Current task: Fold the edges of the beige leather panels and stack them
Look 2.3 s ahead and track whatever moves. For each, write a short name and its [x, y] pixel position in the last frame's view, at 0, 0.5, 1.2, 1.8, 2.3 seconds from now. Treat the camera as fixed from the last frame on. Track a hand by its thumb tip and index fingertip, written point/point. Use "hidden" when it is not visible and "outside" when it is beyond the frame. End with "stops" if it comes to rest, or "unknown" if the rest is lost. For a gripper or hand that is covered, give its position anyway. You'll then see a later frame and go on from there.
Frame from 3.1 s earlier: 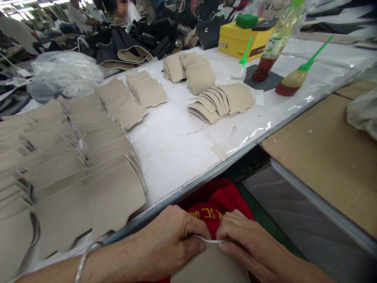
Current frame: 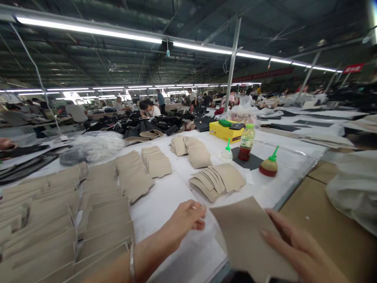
beige leather panel: [250, 240] [227, 172] [226, 159] [217, 154] [207, 149]
fanned stack of folded beige panels: [217, 181] [212, 180] [212, 163] [207, 156] [198, 150]
left hand: [210, 206]/[203, 213] [201, 175]/[200, 179] [209, 155]/[207, 152] [211, 167]/[214, 152] [200, 166]/[204, 154]
right hand: [255, 226]/[247, 213] [226, 169]/[229, 169] [218, 167]/[224, 158] [217, 170]/[216, 159] [206, 163]/[206, 156]

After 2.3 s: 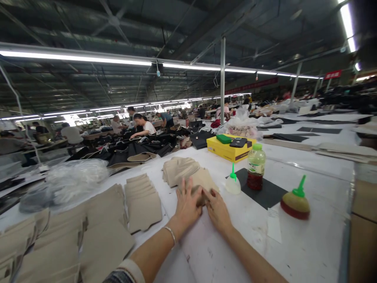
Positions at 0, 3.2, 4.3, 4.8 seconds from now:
beige leather panel: [204, 182] [200, 192] stops
row of overlapping beige panels: [141, 197] [145, 199] outside outside
beige leather panel: [145, 213] [150, 219] outside hidden
left hand: [199, 206]/[202, 186] [135, 184]/[136, 186] outside unknown
right hand: [206, 199]/[205, 188] [181, 235]/[181, 212] unknown

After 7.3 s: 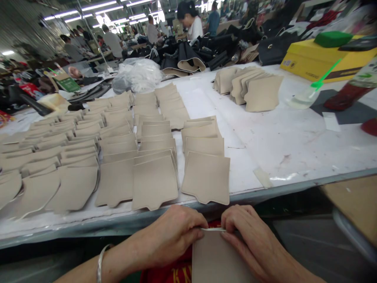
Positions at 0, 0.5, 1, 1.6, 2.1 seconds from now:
beige leather panel: [217, 258] [225, 262] [228, 261] [228, 253] [224, 252]
left hand: [204, 232]/[210, 241] [204, 233]/[221, 247] [222, 234]/[221, 248] [205, 228]/[206, 239] [206, 229]/[206, 232]
right hand: [227, 227]/[229, 239] [222, 239]/[224, 243] [224, 235]/[229, 244] [245, 234]/[256, 249] [239, 231]/[245, 243]

